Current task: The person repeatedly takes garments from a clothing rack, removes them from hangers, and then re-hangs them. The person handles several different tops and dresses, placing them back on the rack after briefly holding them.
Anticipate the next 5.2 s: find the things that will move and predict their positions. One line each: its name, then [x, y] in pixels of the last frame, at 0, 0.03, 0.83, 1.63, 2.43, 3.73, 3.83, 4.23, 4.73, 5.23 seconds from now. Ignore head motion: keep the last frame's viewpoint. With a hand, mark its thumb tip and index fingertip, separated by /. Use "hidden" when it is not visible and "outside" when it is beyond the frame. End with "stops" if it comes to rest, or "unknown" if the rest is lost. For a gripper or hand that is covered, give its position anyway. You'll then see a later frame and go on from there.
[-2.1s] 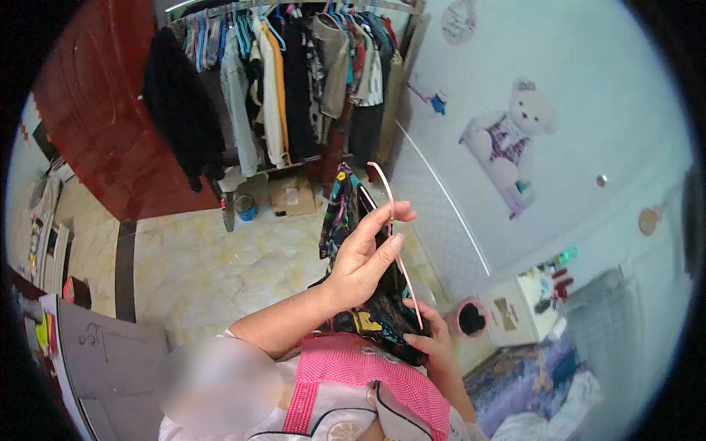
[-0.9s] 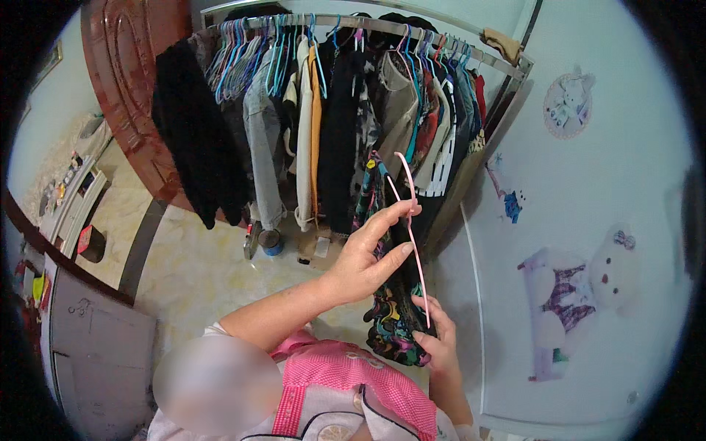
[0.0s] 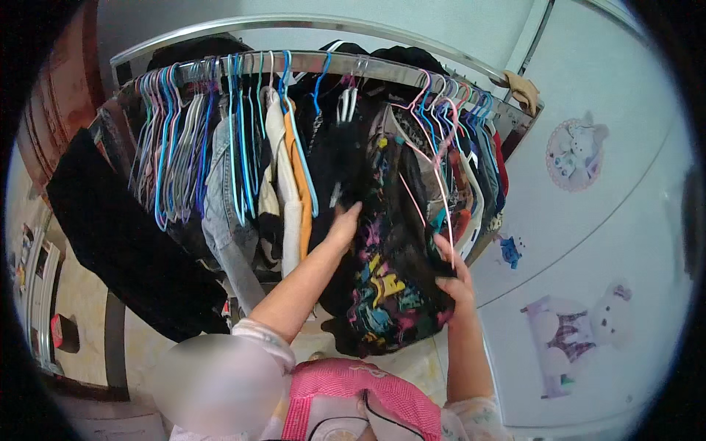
multicolored black top on pink hanger: [397, 254] [395, 252] [389, 213] [399, 211] [398, 232] stops
black-and-white floral top on white hanger: [351, 176] [348, 182] [330, 171] [332, 168] [350, 176] [399, 224] [409, 244] [437, 320] outside outside
fuzzy black-and-gray sweater on white hanger: [340, 165] [335, 165] [300, 169] [301, 168] [322, 185] [322, 185] [322, 185] [322, 185] [322, 185] hidden
left hand: [359, 201]/[347, 196] [353, 201]/[336, 196] [341, 213]/[318, 197] [337, 212]/[313, 199] [371, 236]/[378, 226] [368, 235]/[372, 215] [394, 261]/[406, 237] [480, 360]/[498, 340] outside outside
right hand: [444, 286]/[438, 240] [441, 276]/[435, 231] [421, 190]/[407, 171] [427, 175]/[411, 160] [368, 160]/[365, 145] [435, 233]/[432, 207] [447, 279]/[446, 251] [465, 403]/[482, 371] outside unknown

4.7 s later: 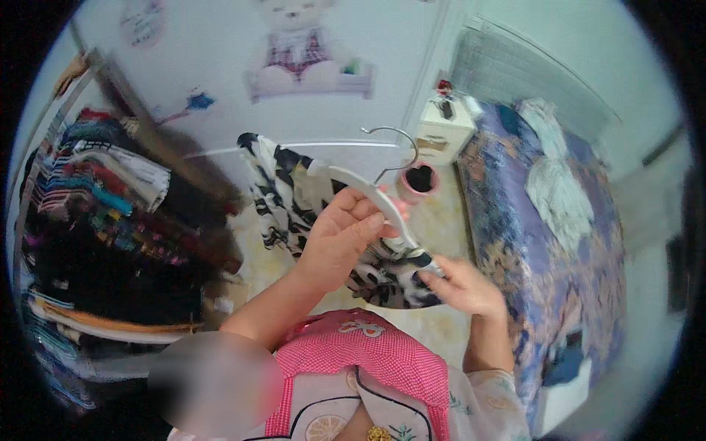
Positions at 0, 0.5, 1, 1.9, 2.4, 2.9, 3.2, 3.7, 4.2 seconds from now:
black-and-white floral top on white hanger: [320, 215] [482, 287] [494, 261] [539, 222] [552, 210] [558, 213] [556, 212] [532, 201] [496, 176]
left hand: [374, 218]/[382, 188] [504, 253]/[508, 248] [539, 209]/[537, 226] [569, 164]/[566, 180] [579, 171]/[580, 160] [580, 185]/[579, 170] [575, 189]/[570, 164] [549, 187]/[541, 166] [517, 171]/[504, 151]
right hand: [425, 278]/[415, 260] [512, 330]/[512, 320] [492, 310]/[498, 302] [543, 262]/[538, 247] [561, 255]/[556, 235] [566, 258]/[556, 237] [562, 252]/[550, 231] [549, 242]/[535, 220] [525, 240]/[508, 219]

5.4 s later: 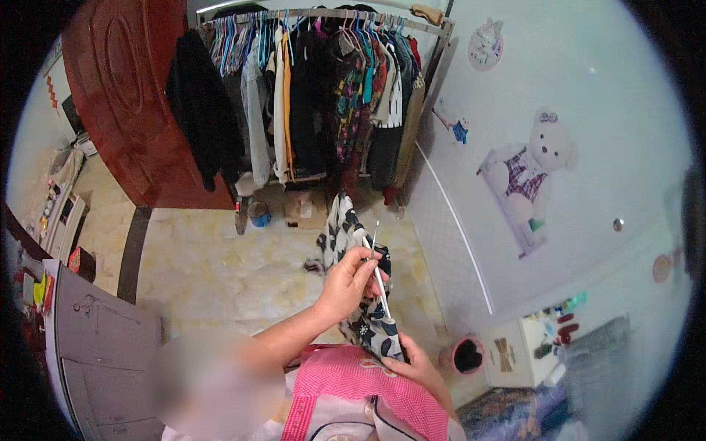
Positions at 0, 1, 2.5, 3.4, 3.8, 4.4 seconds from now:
black-and-white floral top on white hanger: [359, 287] [340, 152] [329, 32] [325, 45] [329, 41] [324, 53]
left hand: [371, 264]/[377, 259] [345, 127]/[346, 118] [334, 20]/[326, 15] [330, 29]/[324, 24] [334, 25]/[327, 21] [320, 40]/[322, 27]
right hand: [383, 362]/[386, 332] [352, 201]/[355, 190] [337, 37]/[339, 45] [334, 46]/[338, 55] [340, 44]/[338, 49] [342, 48]/[349, 39]

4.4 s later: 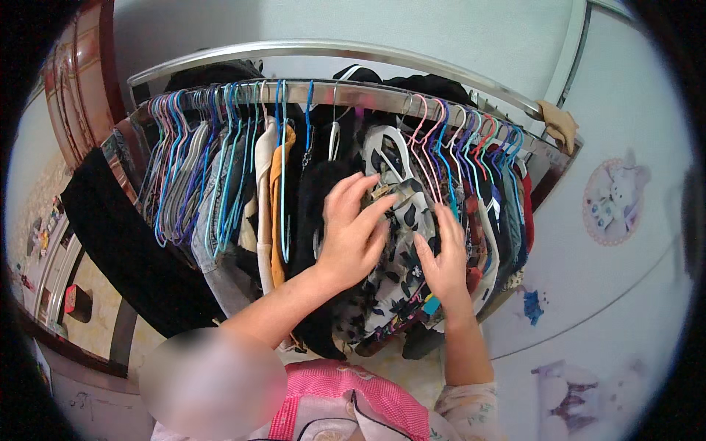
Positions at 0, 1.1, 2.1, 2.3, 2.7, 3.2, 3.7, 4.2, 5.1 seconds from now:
fuzzy black-and-gray sweater on white hanger: [322, 209] [357, 259] outside outside hidden hidden hidden hidden hidden
left hand: [379, 221]/[389, 191] [338, 264]/[328, 214] outside unknown
right hand: [422, 236]/[439, 208] [398, 232]/[396, 209] outside outside unknown

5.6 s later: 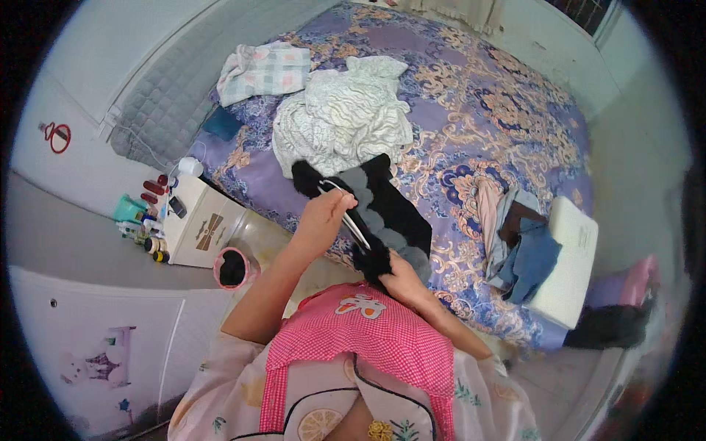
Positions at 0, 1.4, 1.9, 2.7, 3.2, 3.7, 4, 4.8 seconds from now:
fuzzy black-and-gray sweater on white hanger: [375, 215] [338, 253] [273, 293] outside outside outside outside hidden
left hand: [347, 198]/[350, 205] [294, 240]/[306, 242] [240, 315]/[253, 309] outside outside outside outside unknown
right hand: [377, 276]/[374, 252] [363, 316]/[351, 298] [318, 338]/[305, 328] [252, 438]/[243, 436] outside outside outside outside

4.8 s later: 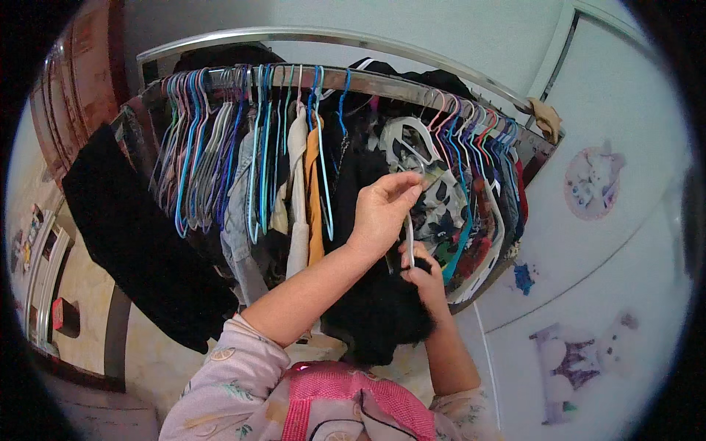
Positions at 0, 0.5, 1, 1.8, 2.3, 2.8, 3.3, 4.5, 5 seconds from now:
fuzzy black-and-gray sweater on white hanger: [381, 292] [400, 208] [404, 202] [411, 194] [411, 194] [411, 194] [411, 194] hidden hidden
black chain-trimmed top on blue hanger: [345, 193] [345, 193] [345, 193] [369, 217] [388, 241] [407, 383] outside hidden hidden
left hand: [421, 193]/[421, 178] [391, 226]/[381, 182] [392, 246]/[392, 208] [359, 234]/[349, 198] [369, 251]/[366, 219] [445, 408]/[473, 379] unknown
right hand: [406, 275]/[408, 267] [407, 147]/[401, 145] [413, 150]/[420, 135] [368, 191]/[371, 168] [408, 246]/[407, 217] outside outside unknown

